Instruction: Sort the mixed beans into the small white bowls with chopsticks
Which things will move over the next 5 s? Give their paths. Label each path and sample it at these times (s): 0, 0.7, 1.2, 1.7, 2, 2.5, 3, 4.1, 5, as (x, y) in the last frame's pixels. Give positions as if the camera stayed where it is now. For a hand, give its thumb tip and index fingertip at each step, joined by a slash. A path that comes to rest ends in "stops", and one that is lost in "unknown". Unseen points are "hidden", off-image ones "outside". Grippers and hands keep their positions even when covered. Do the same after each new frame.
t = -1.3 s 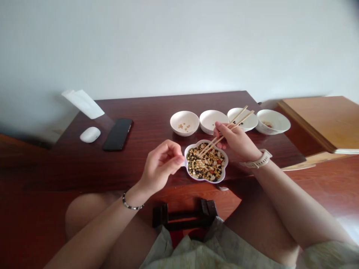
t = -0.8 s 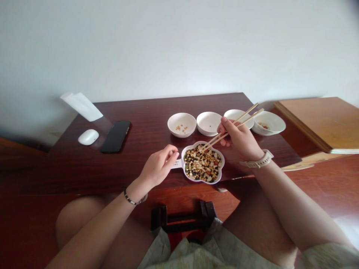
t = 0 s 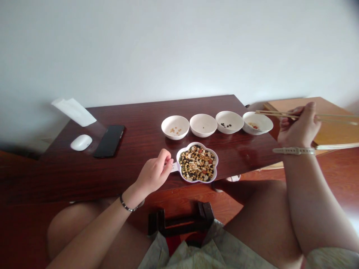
pair of wooden chopsticks: (303, 117) (282, 117) (222, 129) (204, 135) (204, 135) (202, 137) (199, 138) (204, 147) (207, 149)
right hand: (312, 104)/(301, 114) (286, 100)/(276, 114) (214, 121)/(213, 135) (194, 130)/(198, 143) (193, 130)/(196, 144) (191, 130)/(195, 144) (189, 131)/(195, 145) (191, 144)/(201, 154) (193, 143)/(205, 154)

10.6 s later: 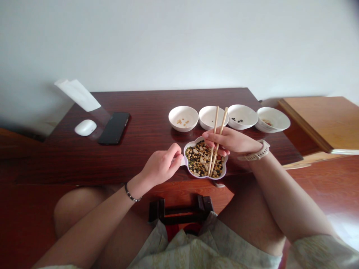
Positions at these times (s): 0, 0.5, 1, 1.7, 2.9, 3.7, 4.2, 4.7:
pair of wooden chopsticks: (216, 141) (215, 141) (225, 128) (221, 128) (224, 129) (295, 113) (278, 114) (230, 124)
right hand: (202, 135)/(213, 147) (202, 135)/(212, 148) (217, 114)/(221, 132) (211, 119)/(213, 135) (215, 116)/(216, 133) (300, 98)/(288, 108) (282, 95)/(273, 111) (220, 112)/(219, 128)

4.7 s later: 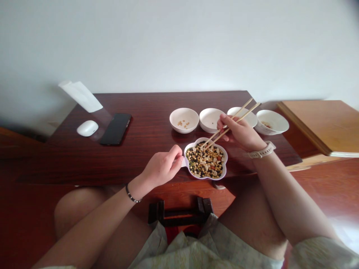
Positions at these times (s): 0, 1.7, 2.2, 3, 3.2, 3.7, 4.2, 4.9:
pair of wooden chopsticks: (230, 126) hidden (328, 125) (288, 115) (249, 122) (227, 125) (233, 124) (231, 125)

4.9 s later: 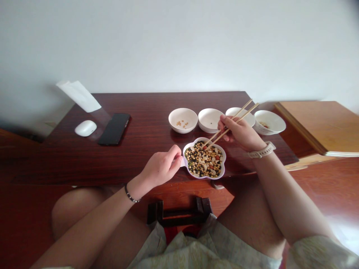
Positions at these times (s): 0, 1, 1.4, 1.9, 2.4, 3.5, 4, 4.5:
pair of wooden chopsticks: (229, 126) (299, 125) (325, 125) (266, 117) (225, 125) (227, 125) (227, 125) (236, 122)

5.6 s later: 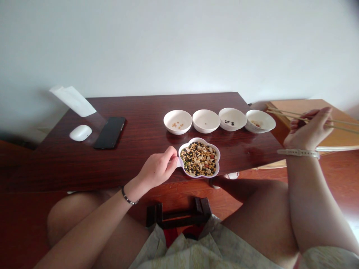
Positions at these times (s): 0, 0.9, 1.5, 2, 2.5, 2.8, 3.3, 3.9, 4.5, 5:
pair of wooden chopsticks: (312, 120) (248, 116) (206, 131) (206, 130) (207, 132) (208, 132) (231, 127) (262, 110) (228, 110) (226, 122)
yellow soybean: hidden hidden hidden hidden hidden (184, 153) (196, 148) (217, 117) (191, 116) hidden
right hand: (331, 112)/(313, 116) (247, 101)/(239, 118) (196, 126)/(199, 140) (195, 126)/(198, 140) (195, 126)/(199, 141) (197, 128)/(200, 142) (221, 119)/(220, 134) (263, 93)/(252, 111) (228, 93)/(219, 109) (221, 109)/(217, 124)

